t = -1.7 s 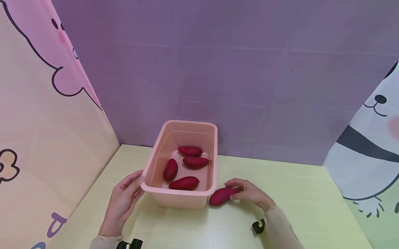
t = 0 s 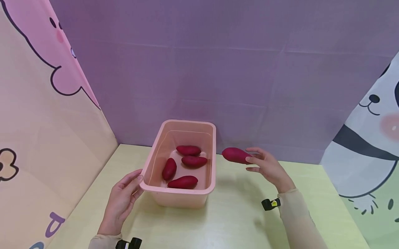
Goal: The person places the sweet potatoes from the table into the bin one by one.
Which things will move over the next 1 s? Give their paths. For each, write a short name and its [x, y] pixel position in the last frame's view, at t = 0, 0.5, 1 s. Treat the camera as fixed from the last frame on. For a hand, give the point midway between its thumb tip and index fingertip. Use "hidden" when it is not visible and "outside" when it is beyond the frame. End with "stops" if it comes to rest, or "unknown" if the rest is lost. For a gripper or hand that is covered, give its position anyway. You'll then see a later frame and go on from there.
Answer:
purple-red sweet potato: [237, 156] [217, 139] [183, 131]
right hand: [239, 153] [221, 137] [187, 129]

